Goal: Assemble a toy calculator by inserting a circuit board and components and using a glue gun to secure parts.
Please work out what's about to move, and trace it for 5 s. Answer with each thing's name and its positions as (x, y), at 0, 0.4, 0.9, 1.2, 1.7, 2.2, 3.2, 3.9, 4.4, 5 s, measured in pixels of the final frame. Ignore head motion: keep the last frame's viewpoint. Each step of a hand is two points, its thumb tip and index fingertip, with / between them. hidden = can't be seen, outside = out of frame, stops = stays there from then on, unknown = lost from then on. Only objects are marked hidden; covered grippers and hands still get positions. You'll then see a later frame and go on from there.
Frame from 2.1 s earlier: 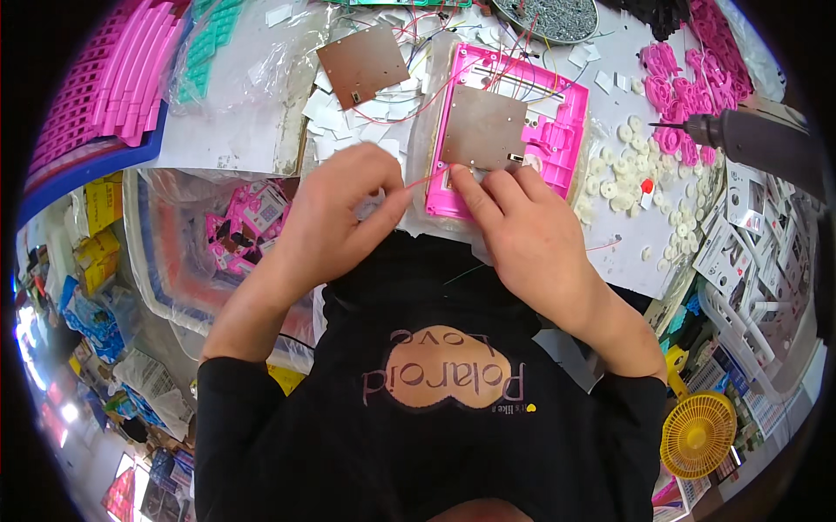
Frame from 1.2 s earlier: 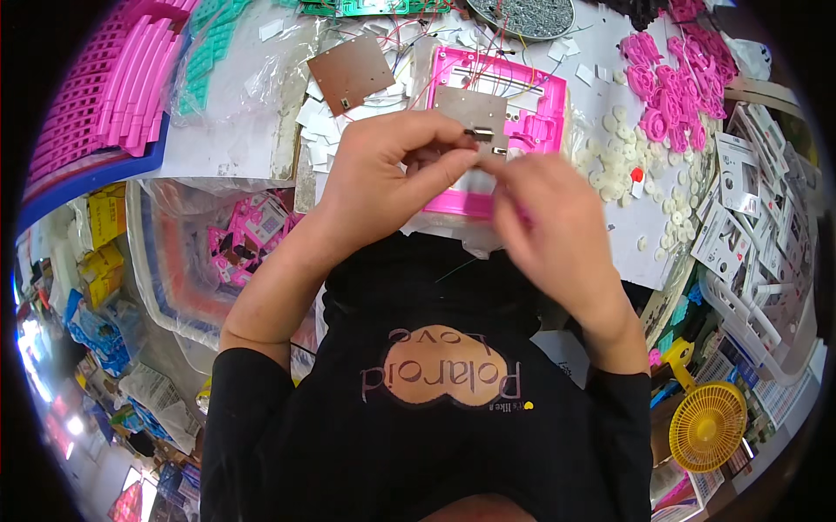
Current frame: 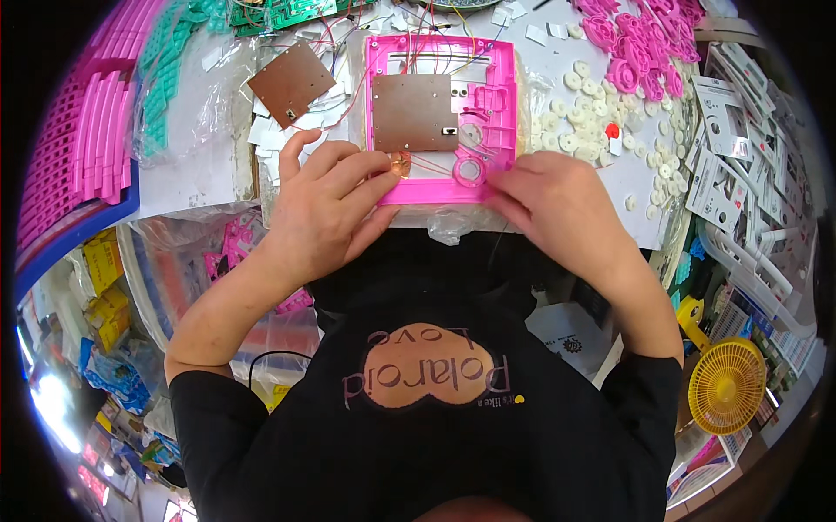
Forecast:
left hand: (382, 208)/(392, 178) (434, 206)/(455, 167) (464, 185)/(469, 177) (474, 190)/(474, 183) (446, 215)/(452, 194) (449, 221)/(464, 195) (425, 162)/(435, 127) (420, 157)/(433, 130) (445, 119)/(444, 63) (424, 111)/(438, 90)
right hand: (497, 202)/(497, 184) (488, 195)/(487, 177) (550, 202)/(554, 160) (497, 200)/(503, 178) (505, 217)/(495, 195) (498, 206)/(501, 192) (449, 72)/(483, 73) (443, 55)/(462, 66) (497, 42)/(503, 47) (447, 127)/(421, 110)

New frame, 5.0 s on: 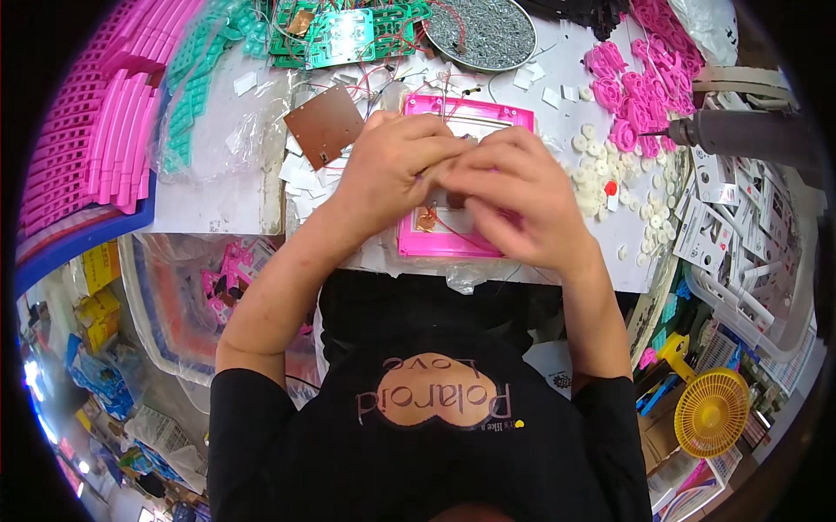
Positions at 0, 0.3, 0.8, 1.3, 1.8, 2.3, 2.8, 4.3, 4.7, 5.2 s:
left hand: (450, 168)/(465, 150) (422, 179)/(442, 161) (435, 105)/(394, 108) (464, 117)/(459, 108) (465, 113)/(459, 108) (473, 142)/(476, 138) (465, 135)/(458, 124) (471, 126)/(476, 116) (465, 131)/(459, 123) (403, 122)/(399, 112)
right hand: (473, 188)/(455, 173) (473, 99)/(465, 81) (478, 117)/(481, 103) (486, 105)/(491, 99) (492, 172)/(491, 172) (490, 192)/(495, 187) (502, 176)/(506, 170) (500, 184)/(490, 162) (496, 179)/(484, 149) (501, 202)/(486, 161)

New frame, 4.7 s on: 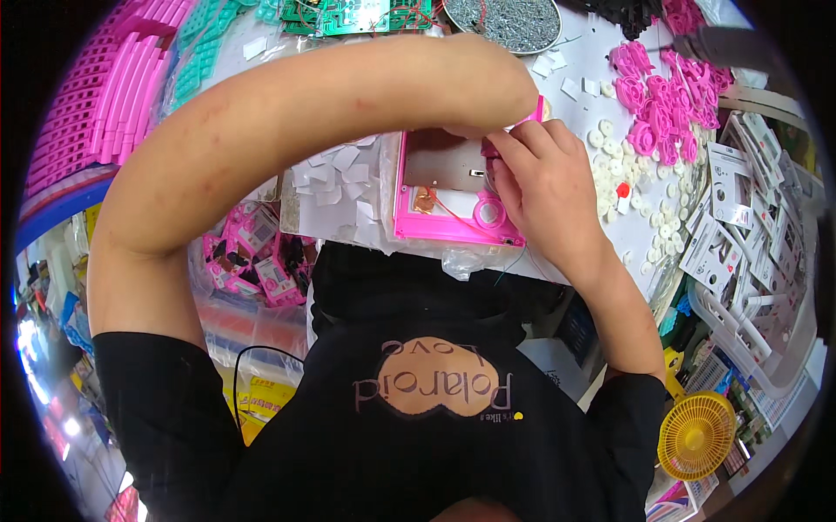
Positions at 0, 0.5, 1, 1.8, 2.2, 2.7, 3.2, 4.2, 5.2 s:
black plastic module: hidden hidden hidden hidden hidden hidden hidden outside (513, 165)
left hand: (476, 113)/(470, 103) (410, 96)/(407, 85) (337, 62)/(333, 60) (466, 98)/(463, 75) (470, 111)/(465, 105) (454, 125)/(455, 117) (441, 134)/(447, 124) (424, 133)/(429, 122) (424, 112)/(426, 98)
right hand: (503, 165)/(493, 133) (505, 189)/(494, 145) (514, 153)/(506, 127) (498, 108)/(505, 99) (494, 114)/(503, 101) (488, 150)/(484, 89) (508, 162)/(501, 103) (649, 9)/(655, 6) (540, 183)/(534, 138)

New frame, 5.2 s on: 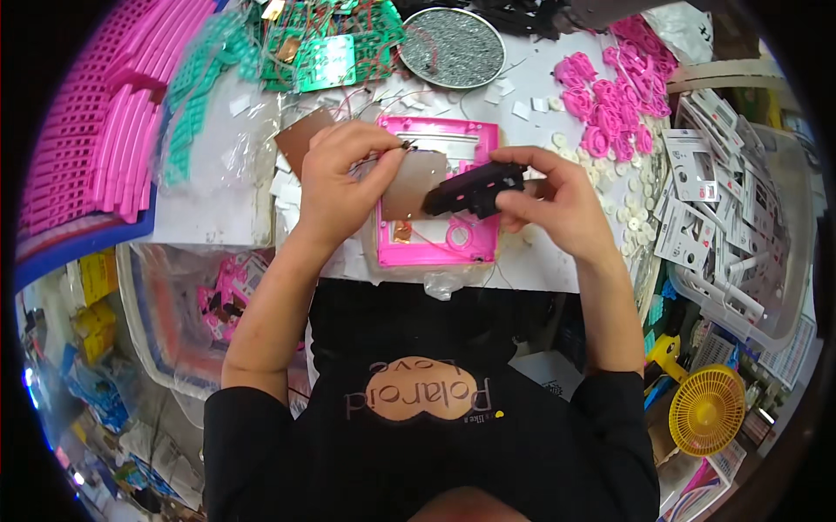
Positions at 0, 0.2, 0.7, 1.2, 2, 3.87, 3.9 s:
black plastic module: (474, 189) (468, 186) (447, 181) (433, 190) (425, 193) stops
left hand: (392, 154)/(393, 142) (397, 156)/(394, 150) (403, 156)/(401, 148) (409, 173)/(413, 165) (394, 175)/(405, 167) (441, 51)/(432, 51) (443, 52)/(435, 52)
right hand: (500, 201)/(491, 163) (493, 165)/(490, 147) (472, 154)/(471, 164) (473, 209)/(461, 164) (466, 212)/(449, 162) (563, 190)/(582, 125) (614, 177)/(640, 129)

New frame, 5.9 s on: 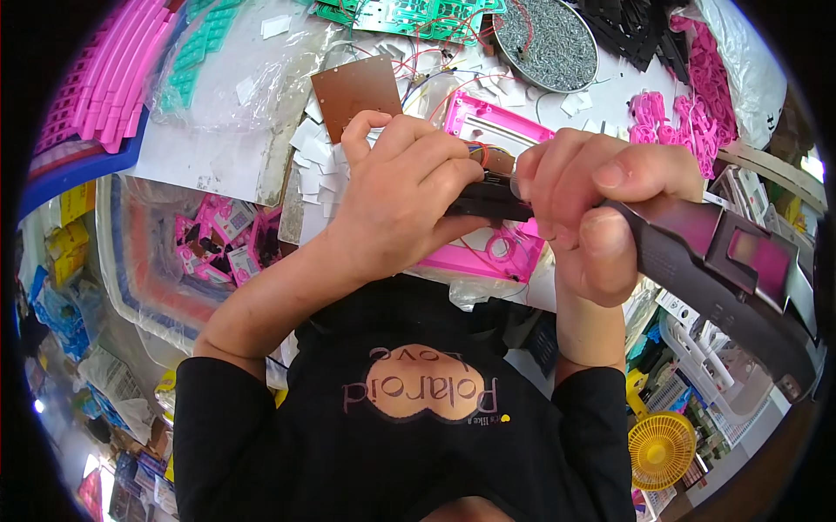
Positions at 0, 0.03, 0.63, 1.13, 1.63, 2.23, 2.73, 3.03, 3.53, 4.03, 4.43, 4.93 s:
pink calculator casing: (483, 189) (483, 189) (483, 189) (483, 189) (483, 189) (483, 189) (483, 189) (483, 189) (483, 189) (483, 189) (483, 189) (550, 211)
brown wired circuit board: (470, 181) (470, 181) (470, 181) (470, 181) (470, 181) (470, 181) (470, 181) (470, 181) (470, 181) (470, 181) (470, 181) (507, 197)
black plastic module: (483, 200) (483, 200) (485, 203) (520, 127) (525, 133) (515, 138) (531, 145) (531, 145) (531, 145) (535, 142) (530, 142) (589, 196)
grey electric screwdriver: (679, 254) (678, 255) (682, 223) (781, 152) (781, 152) (781, 152) (761, 149) (760, 151) (752, 241) (737, 182) (723, 164) (783, 210)
left hand: (472, 220)/(476, 176) (473, 220)/(476, 176) (481, 222)/(483, 177) (483, 124)/(470, 77) (481, 201)/(496, 127) (478, 185)/(496, 136) (548, 56)/(550, 51) (556, 39)/(536, 34) (537, 170)/(538, 162) (517, 164)/(521, 132) (517, 163)/(521, 132) (512, 175)/(591, 145)
right hand: (591, 229)/(611, 156) (587, 230)/(608, 155) (596, 222)/(627, 90) (530, 167)/(550, 117) (539, 152)/(549, 121) (526, 164)/(537, 132) (778, 159)/(751, 54) (728, 135)/(728, 56) (749, 248)/(769, 177) (664, 123)/(684, 102) (592, 106)/(606, 116) (778, 158)/(777, 140)

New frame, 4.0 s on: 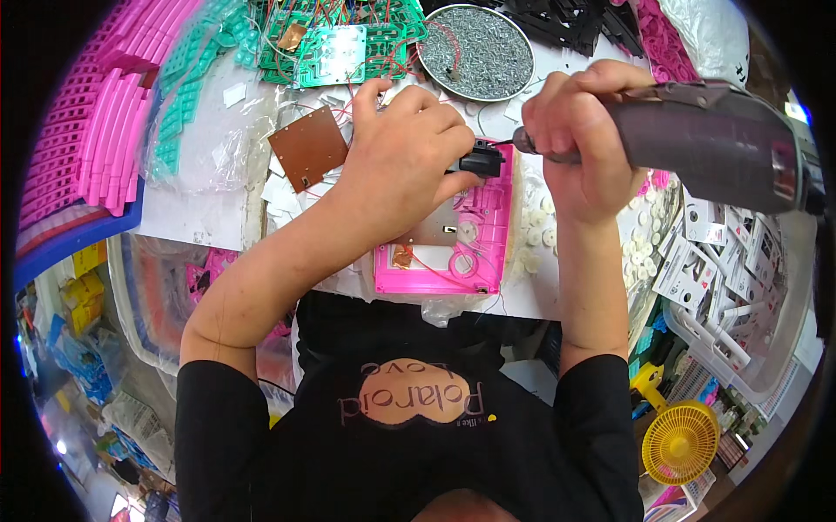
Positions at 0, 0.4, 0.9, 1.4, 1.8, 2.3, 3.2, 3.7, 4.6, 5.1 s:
pink calculator casing: (444, 215) (444, 215) (466, 226) (242, 324) (267, 313) hidden hidden hidden hidden hidden
brown wired circuit board: (422, 211) (422, 211) (425, 221) (241, 334) hidden hidden hidden hidden hidden hidden
brown wired circuit board: (308, 149) (308, 149) (308, 149) (308, 149) (308, 149) (310, 149) (260, 8) stops
black plastic module: (464, 159) (460, 160) (459, 207) hidden hidden hidden hidden hidden hidden hidden
grey electric screwdriver: (673, 141) (646, 126) (751, 157) (746, 122) (756, 122) stops
pink plastic ring piece: hidden hidden hidden hidden hidden hidden (621, 2) (666, 141) (466, 227) (471, 229)
left hand: (465, 182)/(461, 151) (466, 180)/(462, 150) (431, 198)/(481, 153) (225, 325)/(219, 308) (266, 306)/(264, 310) (311, 186)/(299, 119) (283, 79)/(277, 22) (353, 209)/(366, 176) (445, 276)/(459, 241) (206, 89)/(208, 77)
right hand: (577, 104)/(589, 74) (498, 111)/(517, 116) (732, 100)/(729, 81) (685, 76)/(690, 60) (647, 112)/(647, 99) (644, 61)/(641, 53) outside (672, 123)/(675, 116) (480, 221)/(488, 217) (538, 228)/(541, 214)

